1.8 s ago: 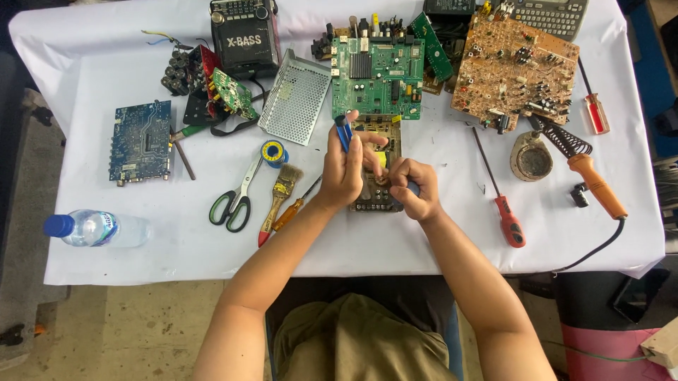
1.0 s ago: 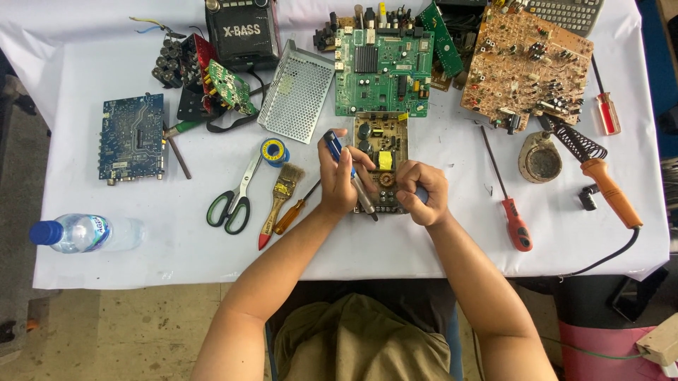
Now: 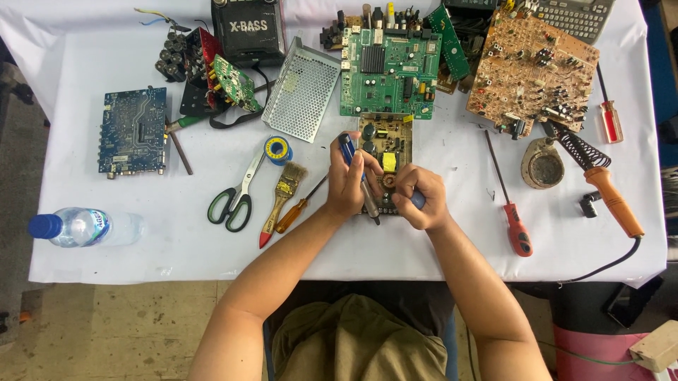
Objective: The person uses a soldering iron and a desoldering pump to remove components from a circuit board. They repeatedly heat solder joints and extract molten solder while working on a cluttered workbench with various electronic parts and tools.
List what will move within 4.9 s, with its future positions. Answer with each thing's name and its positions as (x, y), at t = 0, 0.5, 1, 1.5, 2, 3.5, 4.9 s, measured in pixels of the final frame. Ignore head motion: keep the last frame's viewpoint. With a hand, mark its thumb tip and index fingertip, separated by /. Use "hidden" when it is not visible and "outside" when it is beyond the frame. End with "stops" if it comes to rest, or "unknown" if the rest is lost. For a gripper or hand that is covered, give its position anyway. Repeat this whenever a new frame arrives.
blue and silver desoldering pump: (358, 176) (355, 177) (356, 175) (357, 175) (352, 187) (376, 178) (383, 180)
screwdriver with gray-blue handle: (416, 198) (397, 199) (403, 204) (405, 203) (420, 194) (429, 191) (429, 188)
left hand: (355, 158)/(358, 137) (350, 157)/(353, 137) (351, 156)/(353, 134) (354, 157)/(355, 135) (355, 179)/(351, 155) (384, 178)/(394, 167) (388, 184)/(422, 176)
right hand: (392, 193)/(408, 200) (395, 206)/(373, 193) (378, 227)/(379, 211) (382, 218)/(391, 202) (397, 195)/(400, 200) (415, 181)/(406, 192) (415, 174)/(410, 186)

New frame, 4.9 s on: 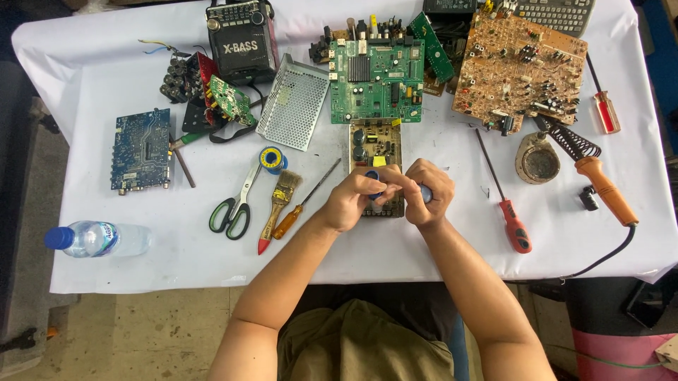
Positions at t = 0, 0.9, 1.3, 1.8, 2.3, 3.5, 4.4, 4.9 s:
blue and silver desoldering pump: (375, 188) (376, 185) (376, 184) (365, 188) (374, 185) (370, 191) (344, 178) (343, 183)
screwdriver with gray-blue handle: (424, 194) (428, 189) (426, 191) (425, 191) (425, 192) (423, 187) (400, 195) (395, 197)
left hand: (380, 192)/(413, 182) (399, 196)/(401, 164) (393, 185)/(397, 173) (372, 167)/(374, 207) (395, 185)/(414, 178) (396, 196)/(403, 177) (361, 163)/(363, 168) (362, 167)/(362, 168)
right hand: (408, 181)/(406, 193) (412, 174)/(407, 189) (410, 179)/(405, 193) (409, 178)/(405, 191) (408, 181)/(406, 192) (411, 175)/(404, 191) (387, 196)/(383, 203) (382, 203)/(379, 203)

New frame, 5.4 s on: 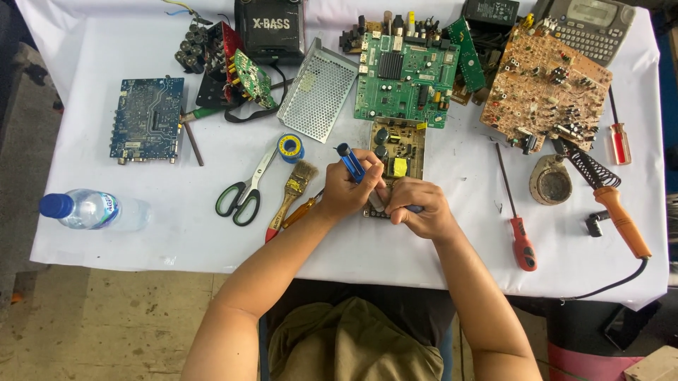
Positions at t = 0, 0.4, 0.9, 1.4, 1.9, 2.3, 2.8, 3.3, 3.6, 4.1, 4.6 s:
blue and silver desoldering pump: (360, 178) (360, 178) (361, 177) (361, 177) (362, 175) (373, 177) (394, 184) (398, 187) (407, 194) (404, 193) (401, 180)
screwdriver with gray-blue handle: (411, 207) (410, 202) (411, 209) (411, 204) (413, 199) (420, 184) (429, 184) (427, 185) (432, 191) (431, 192) (431, 185)
left hand: (383, 166)/(381, 166) (383, 167)/(382, 165) (384, 166)/(383, 166) (385, 167)/(383, 167) (377, 171)/(374, 146) (397, 179)/(383, 148) (414, 191)/(420, 184) (409, 177)/(404, 209) (417, 199)/(446, 186) (408, 201)/(430, 194) (421, 193)/(422, 157)
right hand: (389, 221)/(388, 213) (397, 205)/(392, 203) (385, 213)/(397, 208) (407, 213)/(394, 210) (412, 201)/(396, 196) (425, 176)/(406, 176) (440, 168)/(417, 170) (433, 171)/(412, 172) (438, 172)/(417, 174) stops

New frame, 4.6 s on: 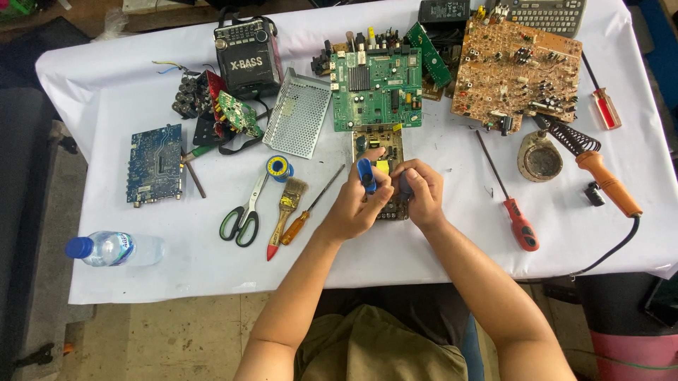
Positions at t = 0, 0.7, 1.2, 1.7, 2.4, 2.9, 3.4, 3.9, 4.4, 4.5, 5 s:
blue and silver desoldering pump: (370, 183) (362, 191) (358, 191) (367, 195) (350, 181) (337, 183) (340, 184) (349, 195) (349, 196) stops
screwdriver with gray-blue handle: (406, 184) (404, 186) (392, 187) (390, 190) (387, 194) (389, 201) stops
left hand: (391, 192)/(386, 159) (354, 179)/(385, 198) (357, 188)/(385, 187) (375, 199)/(392, 185) (352, 173)/(352, 151) (338, 173)/(325, 148) (345, 180)/(335, 156) (365, 197)/(348, 168) (364, 201)/(349, 168) (365, 201)/(352, 169) (373, 203)/(365, 174)
right hand: (408, 171)/(392, 173) (405, 172)/(388, 176) (389, 184)/(376, 187) (387, 179)/(373, 183) (388, 182)/(372, 186) (395, 188)/(378, 193) (391, 192)/(375, 196) (392, 193)/(375, 197) (391, 198)/(378, 198) (391, 199)/(377, 198) (387, 204)/(373, 205)

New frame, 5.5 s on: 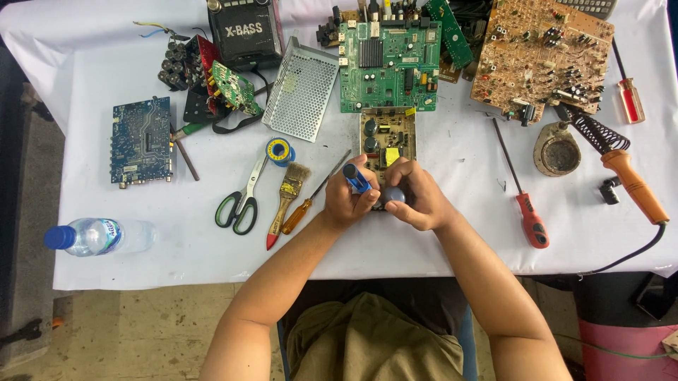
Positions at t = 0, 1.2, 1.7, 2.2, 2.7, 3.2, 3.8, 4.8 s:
blue and silver desoldering pump: (360, 184) (360, 171) (360, 175) (365, 176) (365, 177) (362, 172) (362, 178) (362, 169)
left hand: (379, 190)/(370, 157) (356, 146)/(390, 162) (354, 156)/(400, 161) (371, 171)/(402, 151) (384, 185)/(385, 143) (381, 166)/(383, 145) (370, 161)/(400, 178) (390, 170)/(386, 127)
right hand: (390, 203)/(392, 183) (394, 188)/(380, 186) (376, 197)/(384, 188) (385, 201)/(381, 195) (387, 197)/(387, 193) (387, 198)/(383, 192) (381, 200)/(382, 196) (385, 194)/(380, 188)

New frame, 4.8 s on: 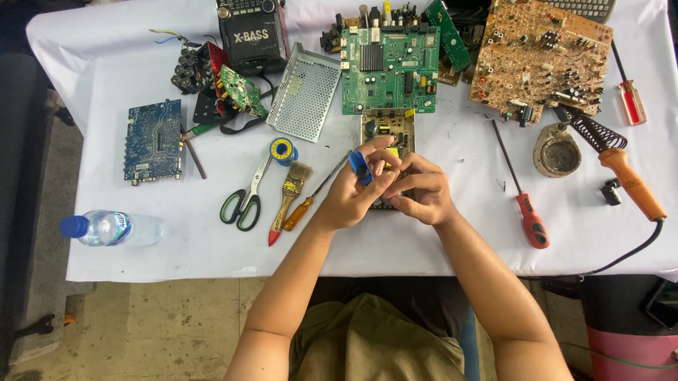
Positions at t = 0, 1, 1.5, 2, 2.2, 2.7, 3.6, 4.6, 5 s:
left hand: (391, 178)/(389, 137) (378, 163)/(391, 148) (369, 164)/(382, 154) (368, 164)/(380, 155) (366, 165)/(378, 153) (329, 170)/(380, 156) (376, 167)/(387, 148) (342, 154)/(386, 165) (350, 147)/(355, 188)
right hand: (387, 201)/(382, 195) (380, 201)/(385, 196) (389, 196)/(393, 193) (378, 205)/(387, 202) (370, 218)/(381, 212) (389, 206)/(372, 202) (380, 202)/(378, 196) stops

